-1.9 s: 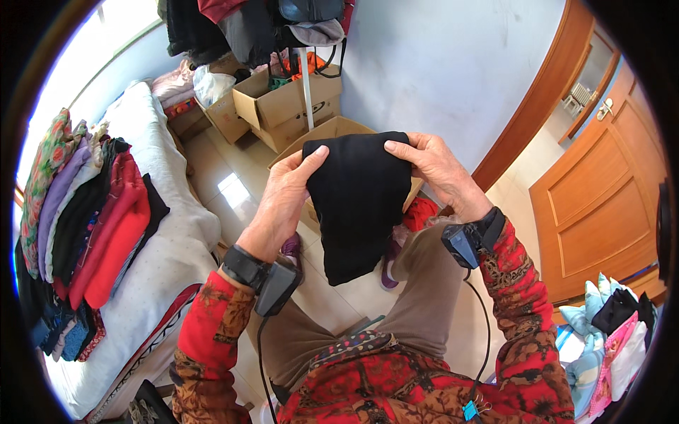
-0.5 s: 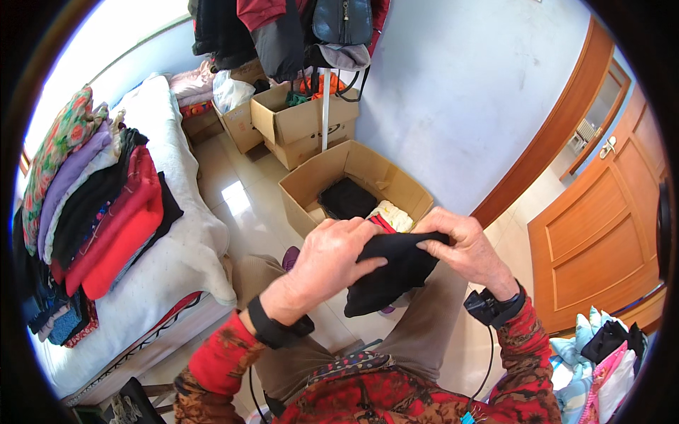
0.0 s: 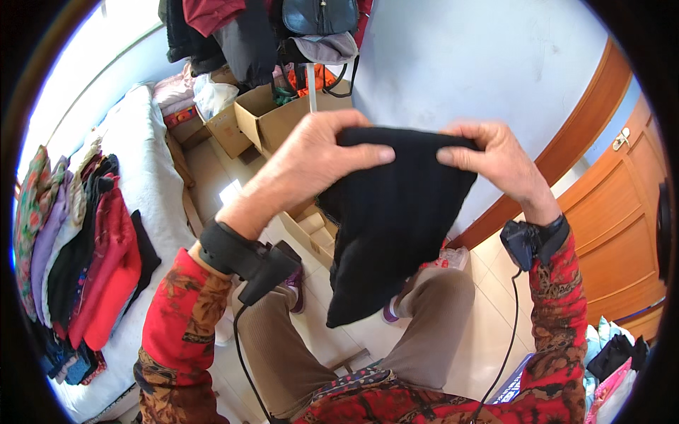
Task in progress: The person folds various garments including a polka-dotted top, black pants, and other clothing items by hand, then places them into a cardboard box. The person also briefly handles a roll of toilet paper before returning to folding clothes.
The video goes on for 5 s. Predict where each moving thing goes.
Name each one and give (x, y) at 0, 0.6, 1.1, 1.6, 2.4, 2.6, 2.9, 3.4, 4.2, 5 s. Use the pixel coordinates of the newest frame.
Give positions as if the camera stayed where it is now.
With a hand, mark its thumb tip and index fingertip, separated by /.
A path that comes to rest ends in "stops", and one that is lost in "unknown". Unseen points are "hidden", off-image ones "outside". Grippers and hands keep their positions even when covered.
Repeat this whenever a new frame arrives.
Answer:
black pants: (390, 212) (374, 135) (385, 235) (383, 230) (381, 238) (382, 238) (382, 240) (364, 221) (359, 220) (366, 213)
left hand: (387, 153)/(378, 147) (364, 133)/(363, 131) (391, 269)/(389, 255) (382, 241)/(377, 253) (370, 247)/(360, 249) (379, 253)/(373, 241) (389, 266)/(384, 242) (353, 219)/(352, 215) (349, 220)/(343, 228) (360, 206)/(349, 216)
right hand: (439, 152)/(433, 147) (403, 107)/(401, 106) (416, 239)/(413, 237) (400, 215)/(399, 208) (406, 240)/(400, 229) (408, 220)/(408, 215) stops

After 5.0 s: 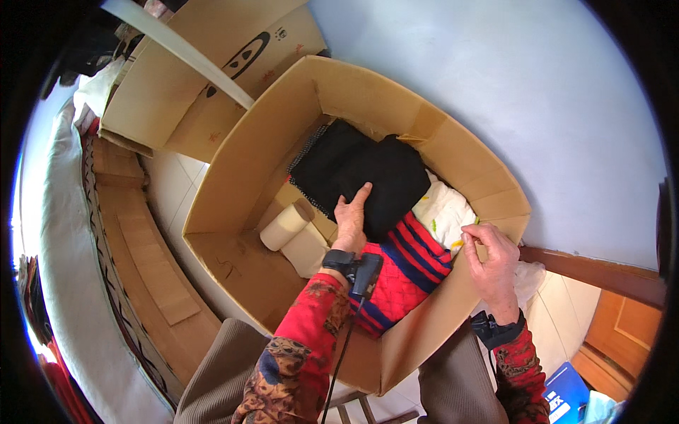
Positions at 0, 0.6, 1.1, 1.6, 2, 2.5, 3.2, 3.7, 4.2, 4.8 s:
black pants: (382, 185) (377, 188) (379, 187) (445, 194) (450, 209) (454, 205) (283, 189) (313, 228) (304, 223) (297, 225)
toilet paper roll: (285, 226) (285, 226) (285, 226) (285, 226) (308, 255) (333, 263) (143, 285) (177, 290) (185, 292) (190, 301)
left hand: (367, 184)/(354, 189) (354, 192)/(353, 203) (346, 195)/(359, 206) (327, 236)/(320, 227) (302, 242)/(293, 216) (339, 270)/(331, 253) (107, 270)/(138, 251) (146, 279)/(172, 264) (153, 282)/(180, 267) (155, 283)/(196, 263)
right hand: (468, 236)/(471, 230) (465, 238)/(468, 231) (424, 181)/(407, 189) (473, 190)/(470, 184) (478, 204)/(477, 201) (479, 205)/(482, 196) (306, 196)/(303, 185) (330, 239)/(347, 237) (303, 245)/(310, 232) (260, 235)/(258, 242)

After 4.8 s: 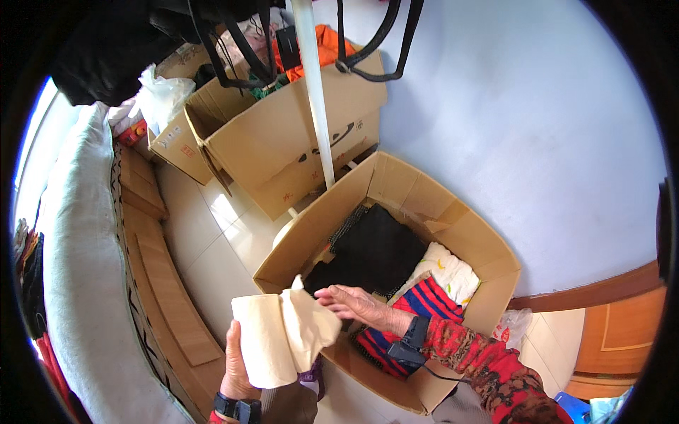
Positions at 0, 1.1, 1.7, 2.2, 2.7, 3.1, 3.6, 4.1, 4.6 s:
toilet paper roll: (265, 339) outside hidden hidden hidden hidden hidden hidden hidden
left hand: (227, 317)/(266, 306) outside outside unknown
right hand: (335, 287)/(317, 296) outside outside outside outside outside outside outside outside

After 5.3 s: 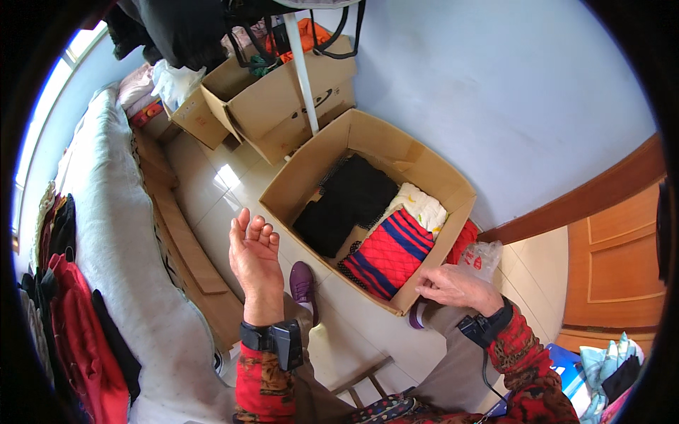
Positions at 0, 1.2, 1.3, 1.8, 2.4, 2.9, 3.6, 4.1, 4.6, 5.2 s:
right hand: (421, 290)/(426, 284) (397, 254)/(403, 256) (398, 253)/(405, 255) (396, 253)/(402, 254) (375, 250)/(379, 246) (93, 367)/(102, 346) (34, 305)/(49, 294) unknown

